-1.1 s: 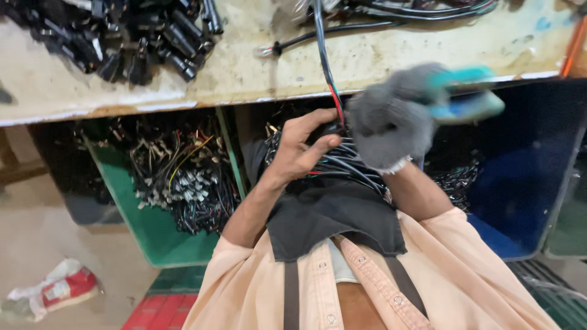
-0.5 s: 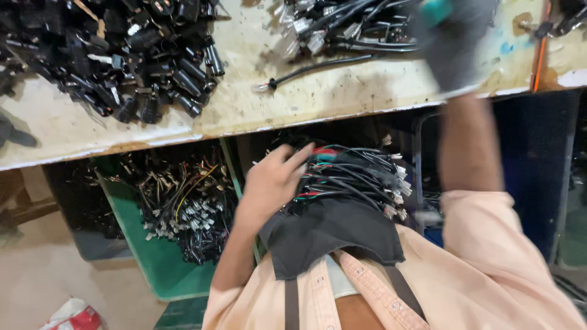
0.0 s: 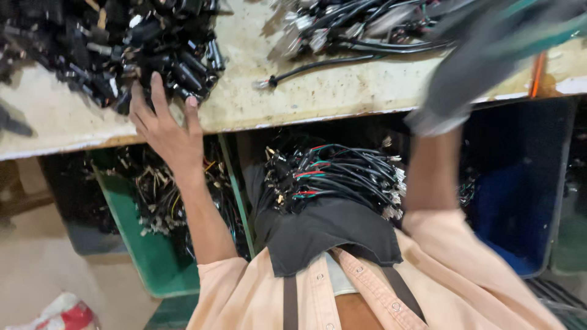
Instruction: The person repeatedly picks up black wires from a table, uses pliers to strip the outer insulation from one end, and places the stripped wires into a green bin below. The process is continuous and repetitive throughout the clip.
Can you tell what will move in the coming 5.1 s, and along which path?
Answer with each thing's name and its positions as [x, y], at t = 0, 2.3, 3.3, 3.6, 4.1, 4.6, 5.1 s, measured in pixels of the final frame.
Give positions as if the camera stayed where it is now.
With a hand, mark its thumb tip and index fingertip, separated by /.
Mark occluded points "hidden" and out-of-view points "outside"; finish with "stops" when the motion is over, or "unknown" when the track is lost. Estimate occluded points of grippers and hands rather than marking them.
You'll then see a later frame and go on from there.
teal-handled pliers: [532, 32] [449, 25] [389, 111] [384, 106] [466, 102] [327, 195] [452, 125]
black sleeved wire: hidden hidden [366, 64] [359, 63] [372, 53] [311, 91] [313, 94]
black key switch barrel: hidden hidden [243, 82] [334, 179] [315, 167] [297, 155] [307, 166]
left hand: [193, 96]/[160, 76] [313, 179]/[312, 154] [265, 71]/[242, 58] [343, 194]/[350, 178] [302, 220]/[314, 199] [318, 169]/[320, 143] [306, 150]/[314, 155]
right hand: [428, 22]/outside [457, 32]/[461, 21] [383, 110]/[396, 95] [392, 108]/[393, 84] [418, 103]/[431, 96] [330, 176]/[320, 162] [353, 141]/[355, 153]

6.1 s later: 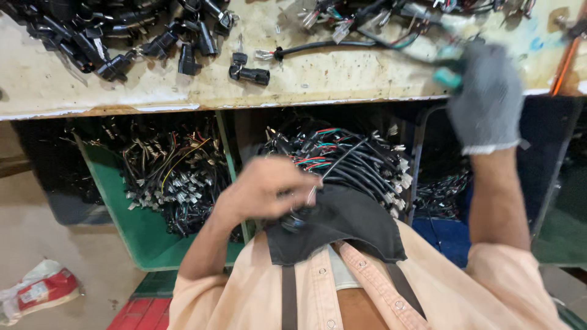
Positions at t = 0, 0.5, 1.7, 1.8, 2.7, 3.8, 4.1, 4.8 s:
teal-handled pliers: [448, 78] [392, 108] [452, 84] [493, 66] [379, 101] [496, 150] [449, 78] [409, 59]
black sleeved wire: [399, 50] [378, 46] [317, 84] [370, 111] hidden hidden hidden hidden
black sleeved wire: [326, 44] [326, 44] [326, 44] [326, 44] [323, 77] [287, 89] [299, 112] hidden
black key switch barrel: [253, 75] [276, 100] [330, 157] hidden hidden hidden hidden hidden
black key switch barrel: hidden hidden hidden hidden hidden [332, 147] [339, 163] hidden
left hand: [308, 202]/[319, 186] [271, 113]/[277, 84] [347, 161]/[347, 122] [346, 168]/[362, 130] [240, 1]/outside [341, 148]/[346, 133] [359, 166]/[358, 137] outside/[223, 1]
right hand: [454, 75]/[462, 57] [404, 98]/[409, 91] [415, 109]/[419, 114] [430, 67]/[443, 58] [383, 94]/[390, 79] [402, 134]/[405, 127] [406, 107]/[410, 100] [408, 55]/[410, 46]

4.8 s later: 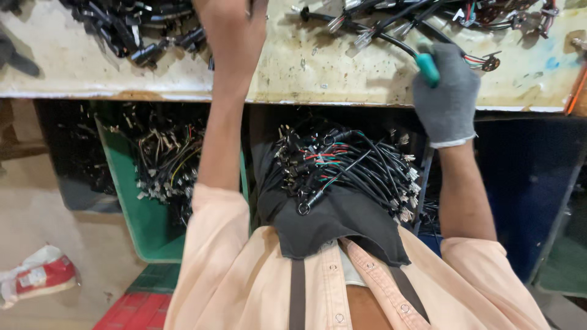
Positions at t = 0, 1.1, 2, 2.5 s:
teal-handled pliers: [427, 69] [456, 111] [426, 100] [467, 110]
black sleeved wire: [390, 39] [349, 77] hidden hidden
black sleeved wire: [436, 35] [436, 35] [422, 50] [403, 59]
left hand: outside/[256, 0] [347, 155]/[349, 129] [290, 13]/outside [358, 133]/[367, 122]
right hand: [426, 66]/[429, 56] [388, 120]/[391, 120] [428, 91]/[447, 90] [421, 112]/[428, 108]

